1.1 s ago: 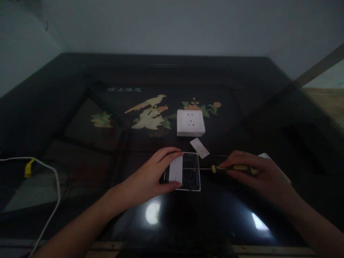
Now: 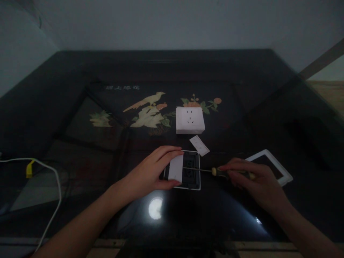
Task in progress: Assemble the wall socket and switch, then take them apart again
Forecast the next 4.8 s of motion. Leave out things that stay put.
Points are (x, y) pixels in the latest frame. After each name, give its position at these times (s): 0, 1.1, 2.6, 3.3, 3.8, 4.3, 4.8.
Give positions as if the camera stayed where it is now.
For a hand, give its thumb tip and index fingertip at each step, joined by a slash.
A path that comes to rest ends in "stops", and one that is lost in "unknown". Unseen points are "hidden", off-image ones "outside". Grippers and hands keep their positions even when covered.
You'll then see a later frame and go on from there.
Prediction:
yellow and black screwdriver: (223, 173) (250, 145) (246, 153) (247, 152) (248, 150) (253, 146) (262, 152)
white switch rocker cover: (176, 168) (197, 155) (194, 157) (191, 158) stops
white switch rocker cover: (199, 145) (199, 145) (204, 152) (198, 155) (200, 155) (203, 153) (206, 150)
white square switch frame: (269, 168) (269, 168) (269, 168) (269, 168) (269, 168) (259, 172) (254, 174)
black switch base in white box: (183, 170) (166, 173) stops
left hand: (177, 180)/(185, 154) (200, 164)/(203, 142) (202, 149)/(209, 149) (197, 151)/(207, 150) (196, 158)/(208, 155) (203, 156)/(213, 151) (203, 151)/(209, 148)
right hand: (224, 170)/(217, 170) (262, 152)/(254, 141) (246, 161)/(240, 146) (249, 159)/(243, 145) (251, 159)/(244, 144) (257, 155)/(253, 138) (253, 152)/(255, 158)

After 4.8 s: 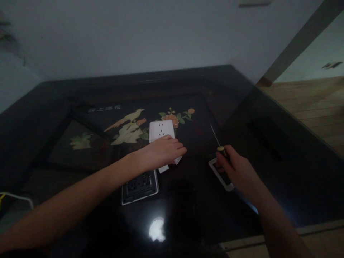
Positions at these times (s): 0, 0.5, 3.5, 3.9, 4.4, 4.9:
yellow and black screwdriver: (223, 153) (208, 158) hidden hidden (127, 180) (130, 175)
white switch rocker cover: (178, 158) (175, 163) (169, 161) (169, 161) hidden hidden
white square switch frame: (225, 173) (203, 169) (179, 174) stops
black switch base in white box: (140, 186) (140, 186) (148, 188) stops
left hand: (176, 159)/(181, 156) (175, 159)/(180, 162) (147, 175)/(153, 172) (147, 174)/(153, 171) (147, 175)/(153, 170) (146, 175)/(153, 168)
right hand: (215, 154)/(219, 159) (201, 160)/(200, 164) unknown

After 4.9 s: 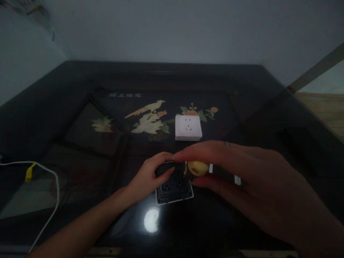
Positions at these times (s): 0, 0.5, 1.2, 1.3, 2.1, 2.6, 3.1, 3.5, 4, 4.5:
yellow and black screwdriver: (195, 168) (194, 160) (193, 169) (194, 169) (193, 167) (191, 167) (190, 170) (190, 174) (192, 168) (194, 155)
right hand: (194, 176)/(172, 155) (196, 168)/(172, 141) (191, 186)/(178, 163) (186, 180)/(177, 158) (187, 174)/(173, 154) (184, 177)/(172, 158) (181, 179)/(171, 160) (186, 182)/(175, 167) (183, 174)/(175, 158) (189, 169)/(172, 151)

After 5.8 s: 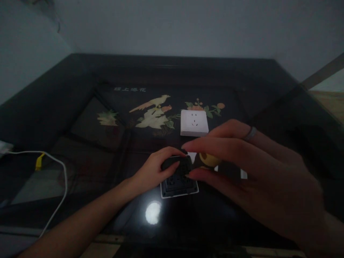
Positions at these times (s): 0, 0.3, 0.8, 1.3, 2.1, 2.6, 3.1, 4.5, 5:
yellow and black screwdriver: (205, 161) (203, 162) (202, 161) (201, 171) (203, 162) (199, 163) (206, 162) (202, 161) (206, 155)
right hand: (197, 158)/(184, 145) (193, 171)/(186, 149) (191, 175)/(183, 148) (198, 169)/(187, 152) (199, 174)/(187, 155) (186, 171)/(180, 152) (193, 168)/(185, 152) (194, 163)/(185, 146) (193, 159)/(176, 141)

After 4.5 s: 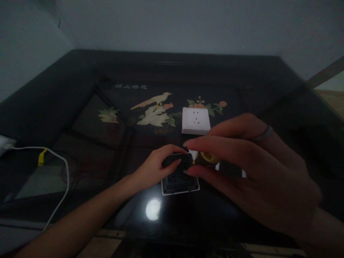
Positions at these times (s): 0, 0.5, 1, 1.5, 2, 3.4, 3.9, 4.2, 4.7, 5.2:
yellow and black screwdriver: (204, 158) (209, 153) (212, 151) (217, 144) (165, 165) hidden hidden hidden (187, 148) hidden
black switch base in white box: (180, 173) (180, 174) (181, 175) (188, 183) (188, 183) (187, 174) stops
left hand: (180, 160)/(187, 155) (180, 157)/(186, 154) (171, 158)/(175, 156) (171, 149)/(176, 146) (153, 165)/(162, 152) unknown
right hand: (196, 161)/(187, 143) (195, 157)/(178, 138) (199, 155)/(185, 129) (209, 149)/(215, 103) (175, 173)/(177, 141) (194, 192)/(188, 163) (194, 191)/(188, 163) (195, 191)/(188, 163) (195, 190)/(188, 162) (199, 191)/(191, 160)

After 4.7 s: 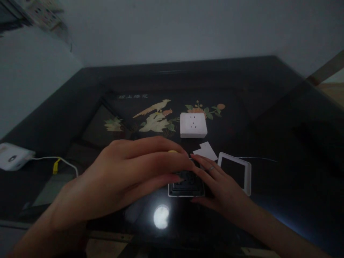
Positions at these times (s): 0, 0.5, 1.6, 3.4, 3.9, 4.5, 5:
yellow and black screwdriver: (172, 153) (162, 147) (163, 155) (168, 166) (169, 155) (166, 153) (165, 156)
left hand: (178, 176)/(198, 166) (158, 163)/(176, 144) (167, 165)/(185, 134) (175, 175)/(185, 158) (171, 168)/(181, 142) (164, 161)/(181, 136) (174, 164)/(185, 144)

